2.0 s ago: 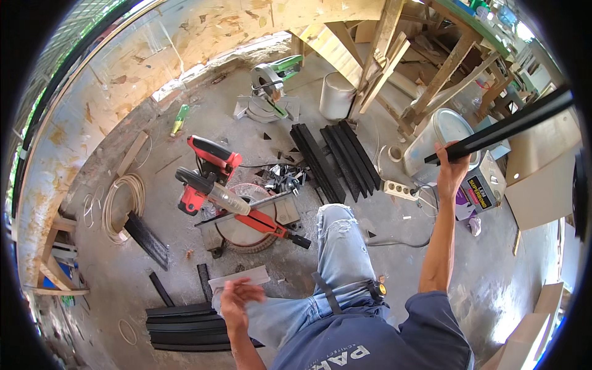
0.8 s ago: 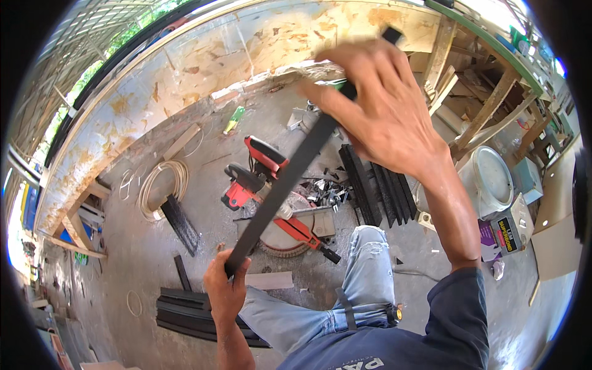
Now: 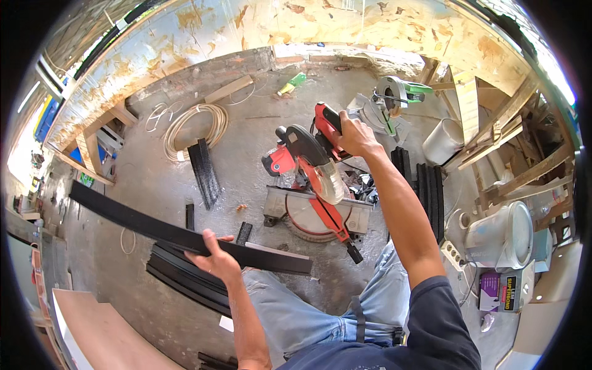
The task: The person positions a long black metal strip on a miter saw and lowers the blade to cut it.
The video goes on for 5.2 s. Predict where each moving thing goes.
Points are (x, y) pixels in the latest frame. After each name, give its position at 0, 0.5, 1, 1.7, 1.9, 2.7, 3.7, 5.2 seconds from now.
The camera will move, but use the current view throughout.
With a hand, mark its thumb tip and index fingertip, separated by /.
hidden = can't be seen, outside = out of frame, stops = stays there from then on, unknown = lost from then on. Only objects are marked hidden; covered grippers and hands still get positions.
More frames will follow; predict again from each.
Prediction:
long black metal strip: (190, 240) (253, 207) (256, 198) (252, 195) (251, 192) (253, 193) stops
red and black miter saw: (313, 162) (315, 161) (317, 164) (333, 188) (335, 186) (336, 184) (334, 175) (338, 181)
left hand: (203, 232)/(192, 234) (263, 203)/(246, 210) (260, 190)/(244, 203) (255, 190)/(254, 193) (256, 190)/(256, 193) (266, 180)/(255, 179) (264, 191)/(250, 191) (262, 191)/(249, 192)
right hand: (334, 134)/(344, 120) (341, 136)/(350, 124) (348, 146)/(354, 132) (381, 199)/(390, 186) (384, 200)/(397, 188) (382, 200)/(391, 190) (382, 187)/(389, 173) (384, 198)/(392, 185)

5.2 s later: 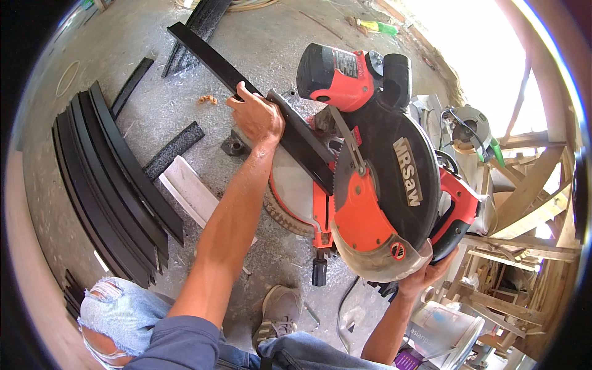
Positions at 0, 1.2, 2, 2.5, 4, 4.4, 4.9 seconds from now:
long black metal strip: (250, 93) (251, 97) (254, 102) (256, 104) (254, 101) stops
red and black miter saw: (381, 166) (378, 169) (384, 175) (381, 177) (374, 175) stops
left hand: (256, 97)/(238, 85) (295, 100)/(286, 82) (323, 122)/(316, 119) (324, 121)/(316, 120) (318, 122)/(313, 120) stops
right hand: (429, 242)/(446, 234) (424, 241)/(443, 235) (426, 253)/(451, 245) (423, 255)/(454, 248) (427, 243)/(437, 221) (442, 232)/(451, 219) (440, 231)/(445, 204)

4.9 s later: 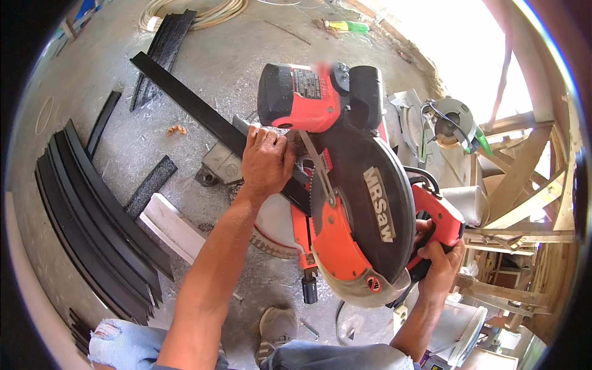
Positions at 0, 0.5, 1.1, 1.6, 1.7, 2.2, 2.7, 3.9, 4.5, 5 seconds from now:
red and black miter saw: (353, 194) (351, 195) (353, 196) (362, 186) (362, 184) (364, 178) stops
right hand: (425, 245)/(429, 216) (480, 225)/(428, 224) (477, 230)/(432, 222) (476, 225)/(451, 208) (477, 221)/(454, 205) (480, 207)/(452, 200) (484, 207)/(447, 205) (483, 206)/(454, 195) (483, 205)/(453, 195) (486, 204)/(451, 199)

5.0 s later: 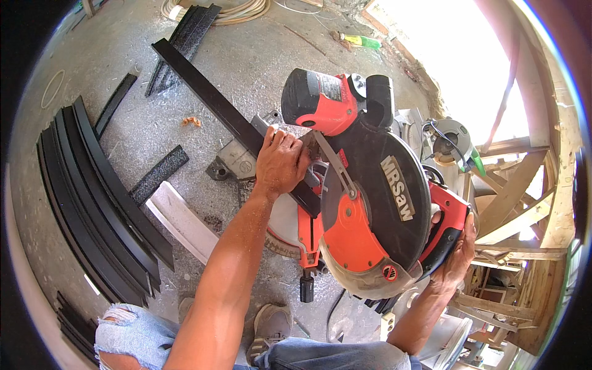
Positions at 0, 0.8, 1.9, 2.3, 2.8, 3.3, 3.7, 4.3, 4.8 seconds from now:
right hand: (478, 215)/(447, 209) (481, 209)/(449, 211) (475, 216)/(443, 217) (474, 216)/(442, 219) (471, 220)/(442, 214) (470, 225)/(440, 219) (468, 228)/(435, 230) (466, 231)/(433, 231) (465, 232)/(432, 233)

